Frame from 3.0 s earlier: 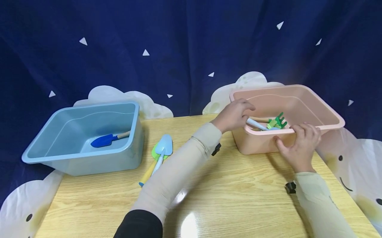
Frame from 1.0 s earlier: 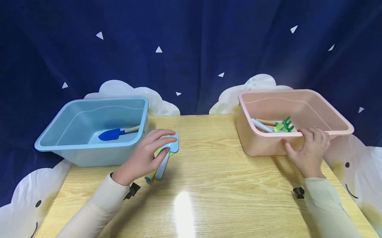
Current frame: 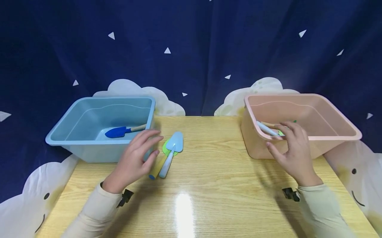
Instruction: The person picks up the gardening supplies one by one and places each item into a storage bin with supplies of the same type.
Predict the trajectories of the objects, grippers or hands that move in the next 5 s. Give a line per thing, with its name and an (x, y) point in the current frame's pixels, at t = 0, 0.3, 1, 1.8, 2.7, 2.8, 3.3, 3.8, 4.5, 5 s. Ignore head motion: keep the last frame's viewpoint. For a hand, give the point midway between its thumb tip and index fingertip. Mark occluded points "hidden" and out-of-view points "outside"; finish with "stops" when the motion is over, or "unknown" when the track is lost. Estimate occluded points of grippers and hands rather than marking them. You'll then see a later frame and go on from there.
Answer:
left hand: (162, 144) (162, 144) (145, 143) (123, 141) (108, 141) stops
right hand: (272, 135) (249, 137) (225, 141) (209, 146) (198, 157) (197, 158) (192, 160) (188, 160) (172, 159) (166, 163)

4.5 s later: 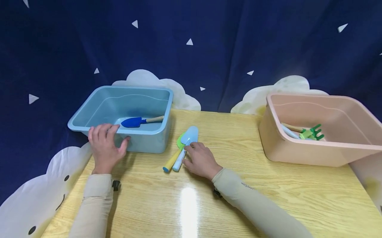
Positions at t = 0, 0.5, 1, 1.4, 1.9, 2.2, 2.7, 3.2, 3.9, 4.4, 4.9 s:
light blue trowel: (186, 147) (186, 146) (188, 148) (193, 146) (208, 143) stops
right hand: (186, 155) (180, 158) (186, 160) (201, 153) (217, 149) (223, 149) stops

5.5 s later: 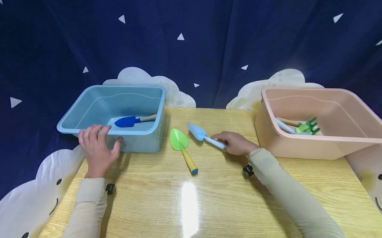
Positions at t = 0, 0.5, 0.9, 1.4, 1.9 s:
light blue trowel: (207, 138) (205, 132) (200, 128) (193, 120) (183, 112)
right hand: (219, 143) (218, 138) (214, 133) (209, 124) (202, 115)

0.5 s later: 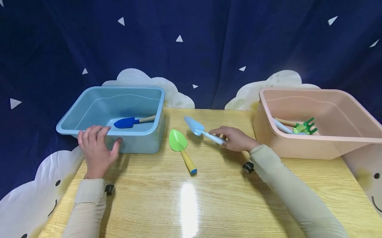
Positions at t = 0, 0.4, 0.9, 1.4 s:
light blue trowel: (204, 133) (198, 129) (192, 120) (182, 112)
right hand: (216, 138) (212, 133) (208, 125) (200, 115)

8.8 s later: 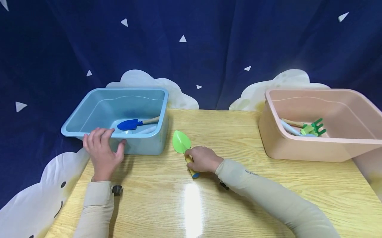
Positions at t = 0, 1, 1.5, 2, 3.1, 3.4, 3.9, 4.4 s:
green trowel with yellow handle: (186, 154) (187, 154) (189, 154) (189, 153) (194, 149) stops
right hand: (188, 162) (190, 160) (194, 157) (196, 155) (201, 154) (204, 151) (204, 154) (201, 152)

